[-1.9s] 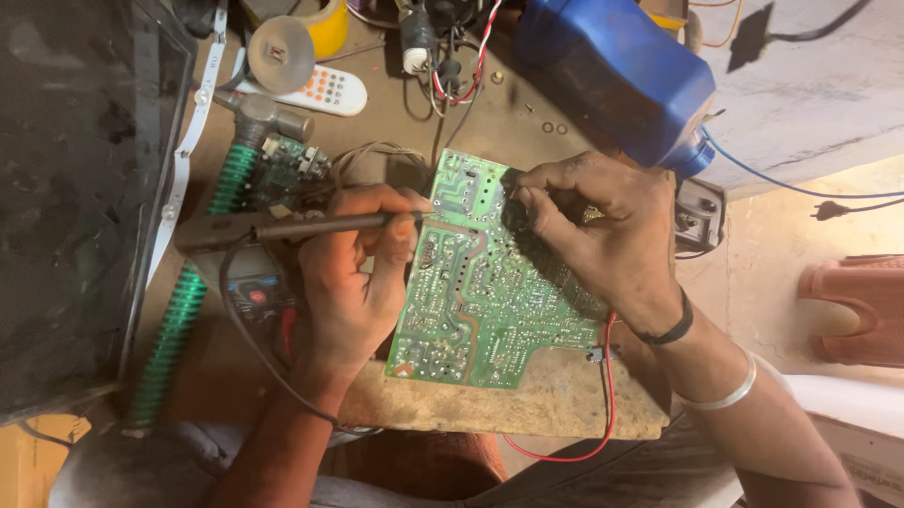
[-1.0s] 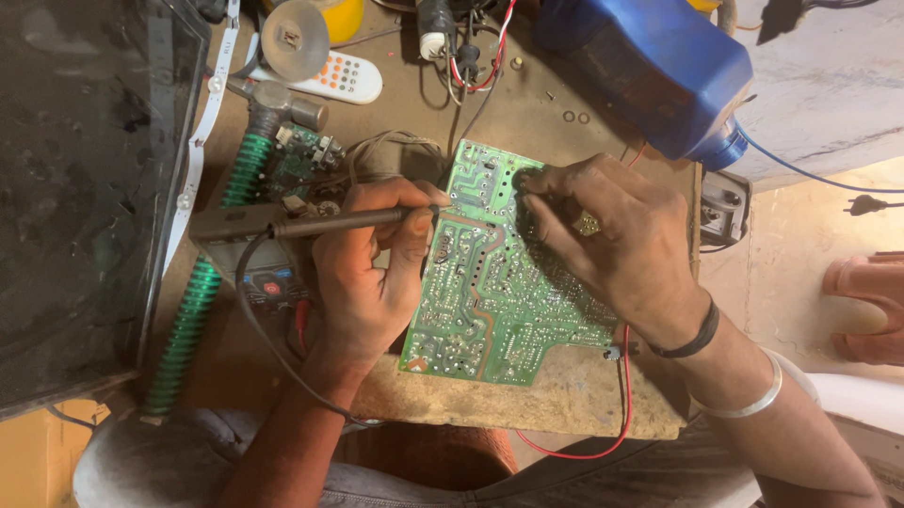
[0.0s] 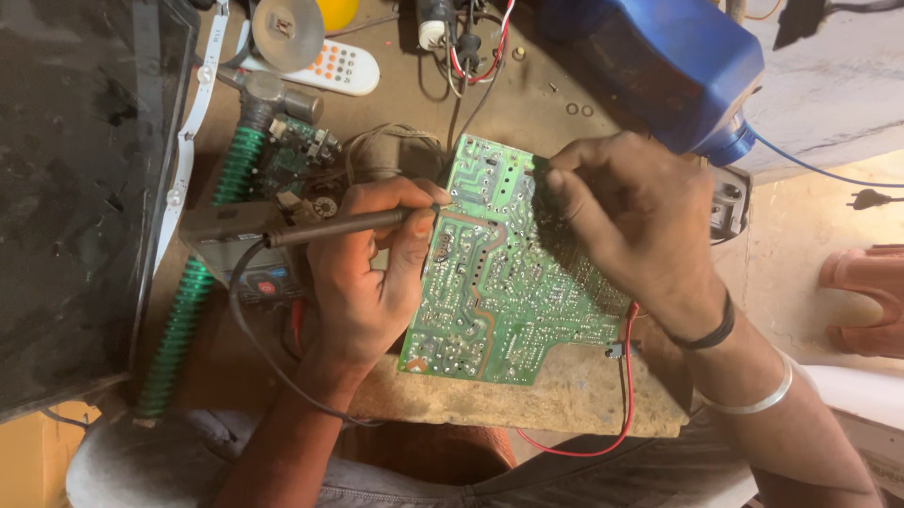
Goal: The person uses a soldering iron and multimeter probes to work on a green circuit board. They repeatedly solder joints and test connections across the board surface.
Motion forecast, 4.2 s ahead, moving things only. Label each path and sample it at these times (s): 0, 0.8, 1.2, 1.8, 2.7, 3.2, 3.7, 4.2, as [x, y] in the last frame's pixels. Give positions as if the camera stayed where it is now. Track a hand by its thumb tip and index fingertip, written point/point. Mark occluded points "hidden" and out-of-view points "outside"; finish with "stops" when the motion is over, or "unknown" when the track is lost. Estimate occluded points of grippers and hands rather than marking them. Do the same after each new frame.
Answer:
black multimeter probe: [353, 223] [354, 227] [355, 232] [357, 239] [356, 243] [360, 243] [355, 244] [350, 244]
left hand: [428, 215]/[423, 201] [429, 218]/[424, 202] [431, 219]/[426, 203] [435, 226]/[427, 212] [427, 230]/[421, 212] stops
right hand: [548, 173]/[560, 170] [539, 200]/[553, 190] [534, 204]/[552, 193] [663, 157]/[679, 135] [701, 211]/[713, 210] [663, 252]/[664, 254] [620, 286]/[634, 287] [591, 314]/[600, 311]

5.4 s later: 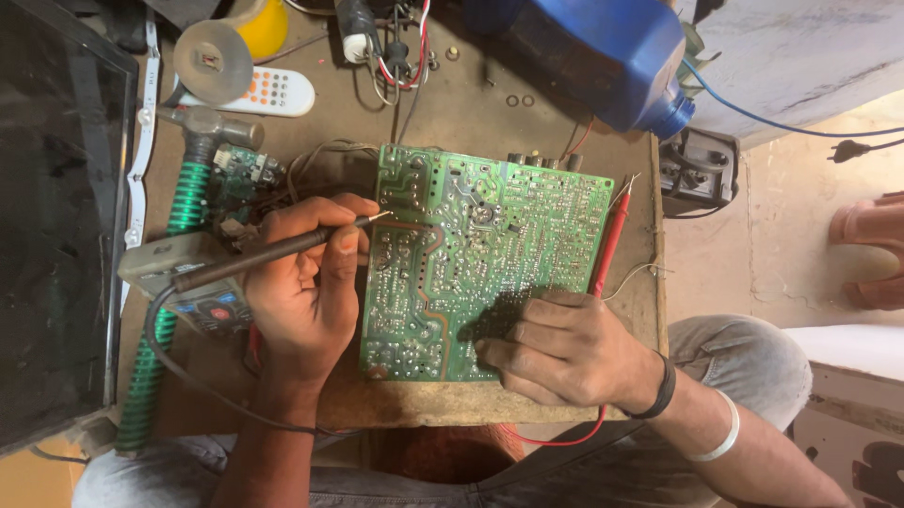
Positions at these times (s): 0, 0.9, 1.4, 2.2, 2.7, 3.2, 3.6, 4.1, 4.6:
right hand: [505, 352]/[490, 346] [510, 351]/[479, 315] [500, 384]/[470, 351] [576, 303]/[552, 258] [527, 368]/[531, 380] [536, 374]/[523, 383] [629, 462]/[616, 469] outside/[565, 502] [467, 462]/[473, 465]

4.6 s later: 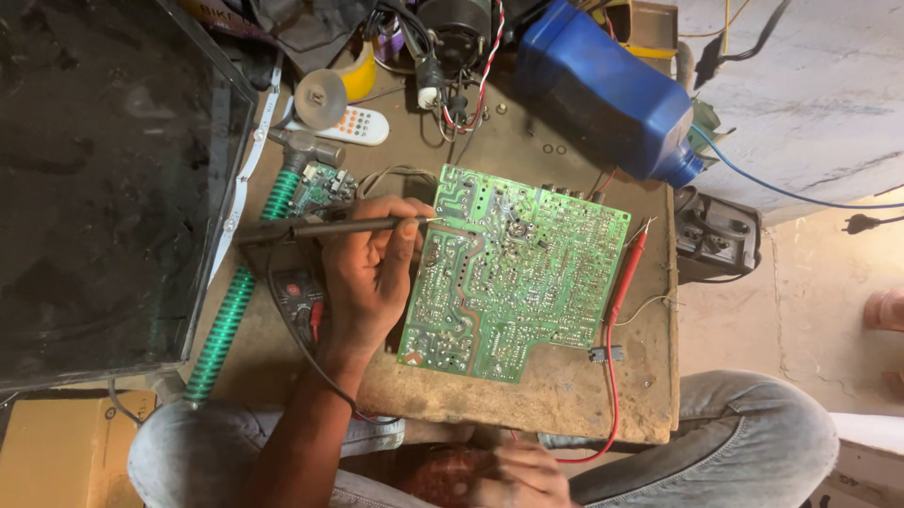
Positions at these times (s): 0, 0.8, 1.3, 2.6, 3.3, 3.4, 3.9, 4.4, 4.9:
black multimeter probe: [359, 226] [366, 221] [378, 228] [376, 235] [381, 235] [379, 236] [375, 231] [383, 236] [385, 237]
left hand: [410, 225]/[412, 211] [414, 223]/[413, 211] [427, 228]/[428, 215] [427, 230]/[423, 215] [430, 230]/[428, 217] [426, 228]/[424, 214] [421, 224]/[422, 209] [426, 231]/[429, 216] [431, 232]/[432, 215]
right hand: [482, 475]/[488, 479] [454, 496]/[450, 485] [412, 506]/[410, 499] [453, 504]/[449, 484] outside [496, 504]/[485, 504] [411, 410]/[411, 394] [456, 461]/[464, 446] [498, 442]/[505, 428]

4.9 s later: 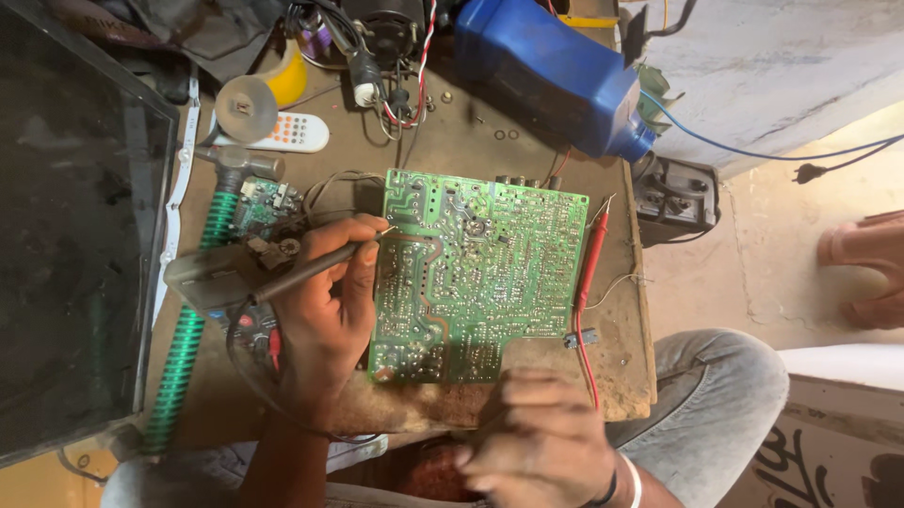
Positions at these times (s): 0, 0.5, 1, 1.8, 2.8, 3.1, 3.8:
right hand: [465, 469]/[471, 453] [470, 443]/[472, 429] [566, 472]/[570, 465] [581, 412]/[592, 391] [441, 366]/[442, 352] [409, 384]/[410, 370] [394, 377]/[398, 365]

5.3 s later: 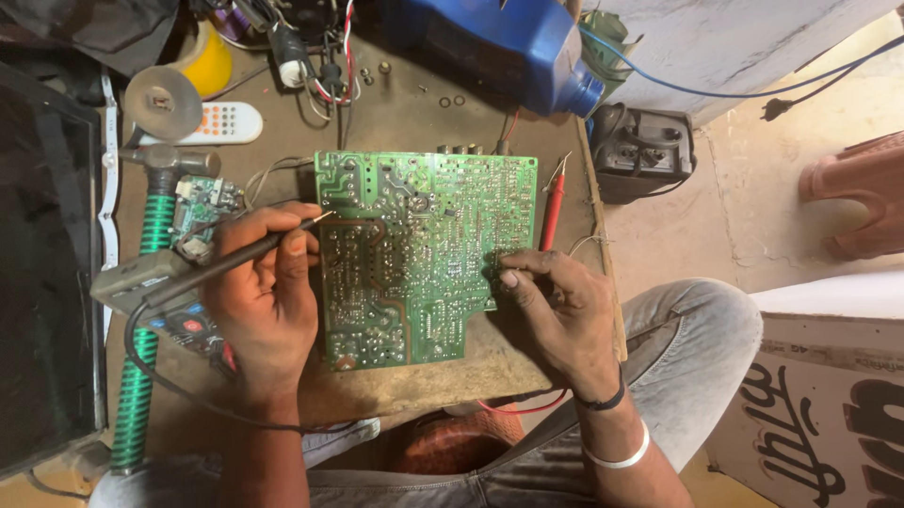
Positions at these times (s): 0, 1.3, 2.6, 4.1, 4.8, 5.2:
left hand: [301, 234]/[290, 219] [285, 244]/[283, 223] [293, 242]/[290, 222] stops
right hand: [507, 276]/[510, 260] [394, 356]/[392, 347] [455, 350]/[461, 337] [403, 437]/[402, 426] [371, 412]/[375, 397] [368, 414]/[375, 402]

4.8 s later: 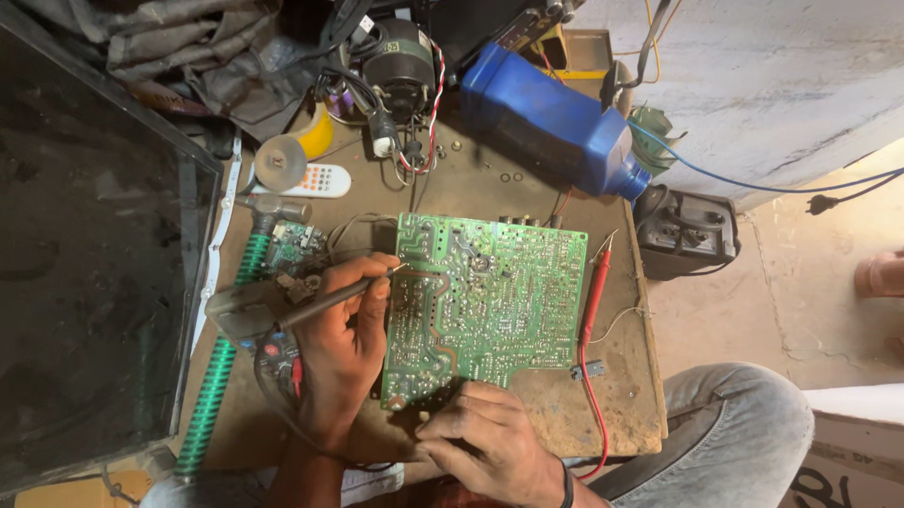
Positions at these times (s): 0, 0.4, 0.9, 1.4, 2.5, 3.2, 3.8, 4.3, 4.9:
right hand: [422, 446]/[429, 431] [420, 448]/[428, 436] [424, 436]/[435, 427] [427, 438]/[433, 430] [441, 442]/[449, 439] [435, 432]/[437, 425] [441, 421]/[437, 419] [451, 414]/[453, 412] [477, 391]/[482, 387]

